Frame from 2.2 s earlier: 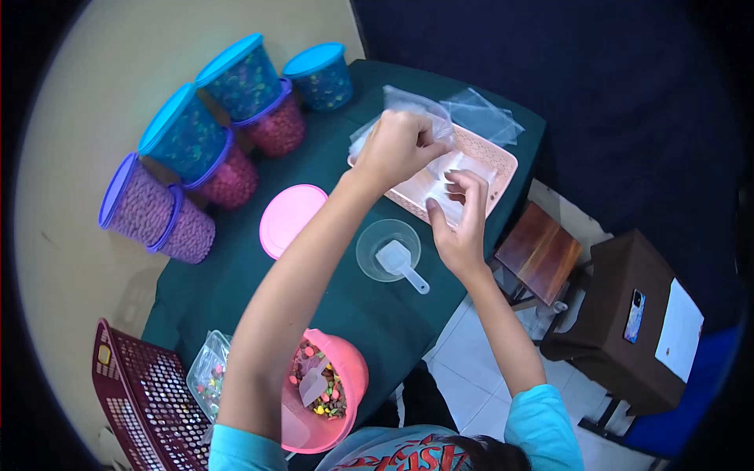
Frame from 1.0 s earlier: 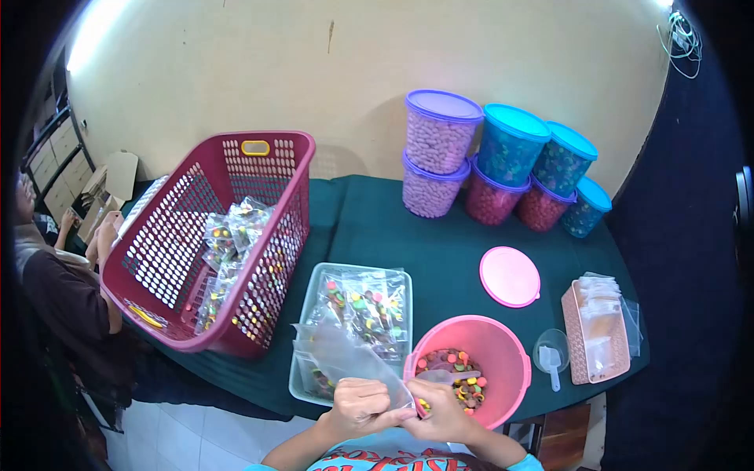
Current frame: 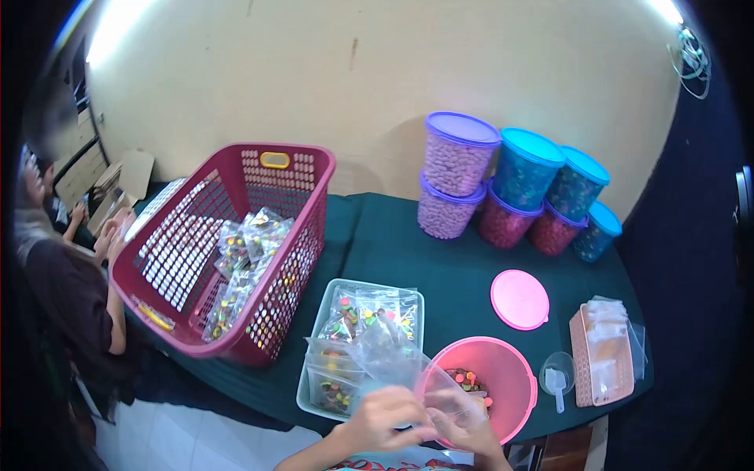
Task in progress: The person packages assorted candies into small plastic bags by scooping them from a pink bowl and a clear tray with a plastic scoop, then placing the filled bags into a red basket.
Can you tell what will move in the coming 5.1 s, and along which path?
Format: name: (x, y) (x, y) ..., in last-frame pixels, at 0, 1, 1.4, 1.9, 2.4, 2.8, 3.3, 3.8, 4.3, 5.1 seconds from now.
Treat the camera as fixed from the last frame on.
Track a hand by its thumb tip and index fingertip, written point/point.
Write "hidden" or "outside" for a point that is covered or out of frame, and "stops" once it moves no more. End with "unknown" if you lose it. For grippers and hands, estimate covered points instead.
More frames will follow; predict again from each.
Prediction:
clear zip bag: (401, 363) (442, 438) (435, 445) (434, 438) (446, 429) (414, 413) (394, 380) (435, 390) (450, 395) (423, 387)
left hand: (437, 433)/(419, 421) (405, 468)/(403, 460) outside/(397, 458) (380, 461)/(382, 447) (381, 442)/(384, 432) (383, 425)/(364, 397) (369, 384)/(354, 360) (390, 393)/(370, 382) (417, 407)/(404, 401) (371, 389)/(368, 385)
right hand: (426, 422)/(427, 402) (472, 437)/(468, 427) (485, 426)/(485, 423) (483, 426)/(484, 416) (494, 425)/(496, 418) (470, 416)/(470, 408) (447, 394)/(449, 388) (478, 403)/(479, 395) (492, 406)/(492, 394) (487, 404)/(481, 404)

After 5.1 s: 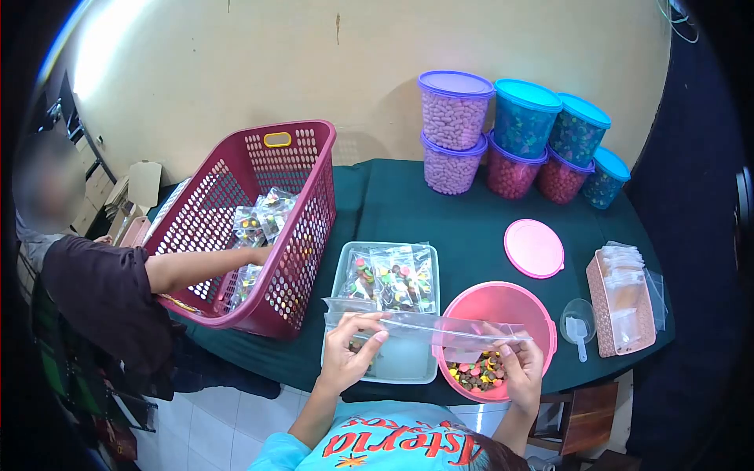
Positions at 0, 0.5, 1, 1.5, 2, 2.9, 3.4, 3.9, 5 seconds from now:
clear zip bag: (436, 330) (456, 343) (446, 355) (398, 361) (364, 369) (332, 367) (333, 405) (418, 411) (449, 407)
left hand: (385, 336)/(381, 333) (400, 345)/(394, 338) (392, 363)/(387, 359) (349, 371)/(343, 359) (312, 363)/(312, 355) (290, 354)/(287, 347) (323, 422)/(348, 379) (407, 441)/(439, 385) (447, 427)/(449, 374)
right hand: (502, 346)/(496, 346) (513, 354)/(507, 353) (502, 365)/(497, 364) (460, 376)/(454, 371) (418, 390)/(415, 384) (378, 393)/(374, 387) (352, 423)/(352, 420) (420, 430)/(422, 421) (476, 361)/(472, 337)

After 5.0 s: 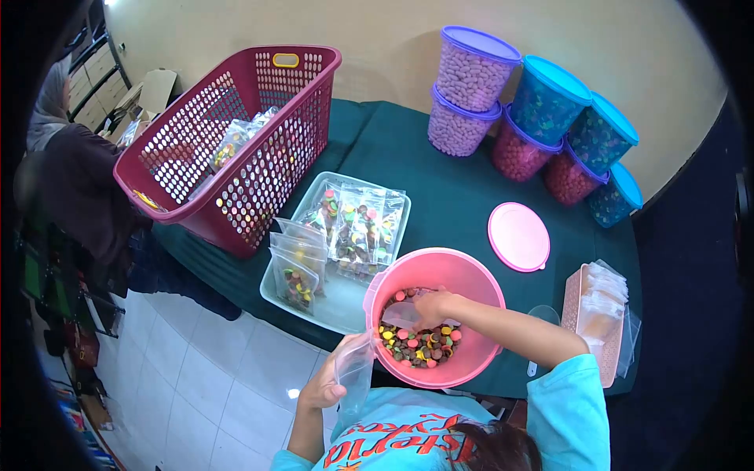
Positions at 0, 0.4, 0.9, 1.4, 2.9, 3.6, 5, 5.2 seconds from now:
clear zip bag: (355, 371) (359, 377) (357, 367) (313, 325) (433, 318) (447, 324) (340, 308) (344, 308)
translucent plastic scoop: (405, 314) (424, 301) (401, 302) (423, 321) (484, 297) (513, 294) (418, 325) (427, 334)
left hand: (340, 392)/(371, 335) (357, 401)/(373, 334) (360, 405)/(374, 335) (309, 359)/(339, 294) (436, 346)/(445, 277) (456, 355)/(454, 280) (321, 282)/(388, 295) (321, 281)/(388, 296)
right hand: (417, 332)/(421, 305) (434, 307)/(435, 288) (408, 310)/(398, 306) (439, 343)/(416, 313) (501, 318)/(494, 278) (535, 304)/(515, 268) (434, 337)/(438, 327) (440, 346)/(443, 336)

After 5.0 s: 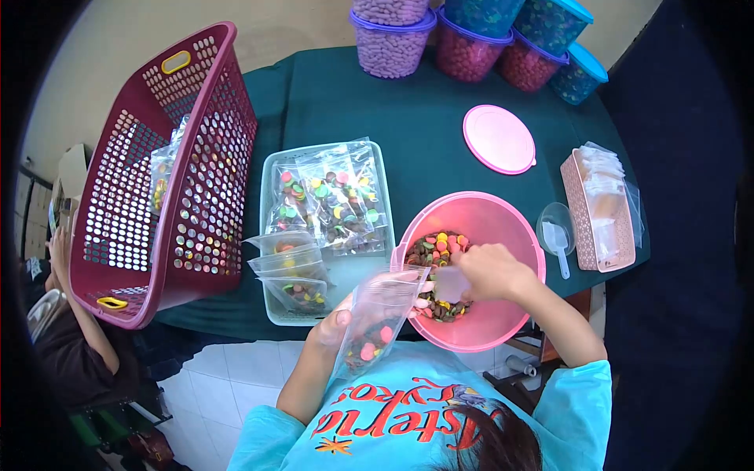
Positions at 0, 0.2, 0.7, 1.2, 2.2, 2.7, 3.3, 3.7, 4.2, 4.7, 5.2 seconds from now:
clear zip bag: (376, 323) (380, 321) (384, 336) (379, 357) (380, 343) (380, 336) (420, 317) (456, 298) (431, 274) (479, 293) (471, 292)
translucent plastic scoop: (451, 284) (461, 286) (481, 268) (473, 271) (441, 276) (432, 291) (502, 268) (501, 266) (467, 279) (460, 281) (454, 282)
left hand: (344, 315)/(414, 273) (345, 315)/(414, 276) (345, 337)/(408, 280) (334, 368)/(389, 295) unknown
right hand: (472, 288)/(471, 275) (480, 292)/(477, 280) (486, 272)/(486, 257) (478, 279)/(462, 255) (468, 288)/(447, 261) (453, 295)/(433, 278) (534, 283)/(498, 250) (511, 296)/(498, 258) (489, 314)/(475, 254) (502, 236)/(487, 235) (516, 234)/(495, 239)

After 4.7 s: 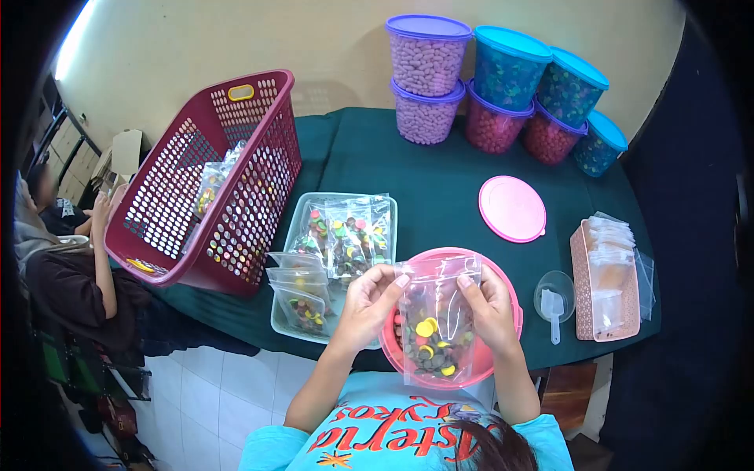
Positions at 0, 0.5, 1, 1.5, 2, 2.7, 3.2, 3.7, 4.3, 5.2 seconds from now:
clear zip bag: (437, 323) (429, 320) (360, 345) (332, 333) (345, 340) (338, 353) (359, 358) (356, 356) (344, 332) (372, 343)
translucent plastic scoop: (433, 319) (431, 322) (430, 326) (443, 327) (430, 286) (453, 302) (457, 322) (454, 334) (440, 319) (446, 333)
left hand: (403, 279)/(408, 276) (388, 283)/(426, 269) (296, 315)/(381, 326) (300, 303)/(349, 321) (323, 304)/(367, 330) (298, 322)/(352, 333) (314, 330)/(373, 335) (312, 326)/(371, 338) (308, 295)/(358, 316) (353, 302)/(388, 334)
right hand: (464, 277)/(453, 276) (475, 276)/(457, 279) (430, 316)/(447, 306) (431, 308)/(451, 317) (433, 299)/(429, 289) (446, 307)/(455, 302) (450, 324)/(446, 318) (449, 330)/(451, 321) (449, 305)/(446, 298) (446, 333)/(444, 307)

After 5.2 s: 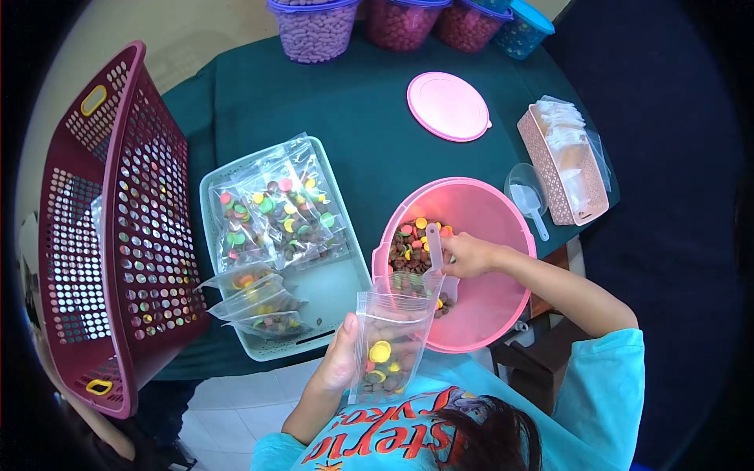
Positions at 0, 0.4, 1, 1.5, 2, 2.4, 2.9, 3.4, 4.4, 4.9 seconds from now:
clear zip bag: (390, 344) (389, 357) (456, 345) (476, 289) (378, 315) (446, 317) (465, 340) (487, 359) (335, 433) (309, 464)
translucent plastic scoop: (443, 274) (439, 294) (494, 201) (467, 163) (456, 259) (447, 267) stops
left hand: (342, 310)/(394, 317) (333, 330)/(393, 328) (408, 352)/(443, 301) (440, 270)/(459, 218) (256, 313)/(362, 277) (365, 280)/(436, 262) (427, 313)/(425, 305) (470, 352)/(468, 347) (342, 445)/(342, 430) (283, 465)/(283, 466)
right hand: (443, 275)/(426, 245) (433, 281)/(433, 275) (531, 194)/(521, 181) (572, 160)/(572, 134) (481, 257)/(474, 241) (505, 259)/(483, 246) (506, 296)/(492, 302) (508, 309)/(507, 309) (339, 429)/(334, 419) (344, 463)/(342, 462)

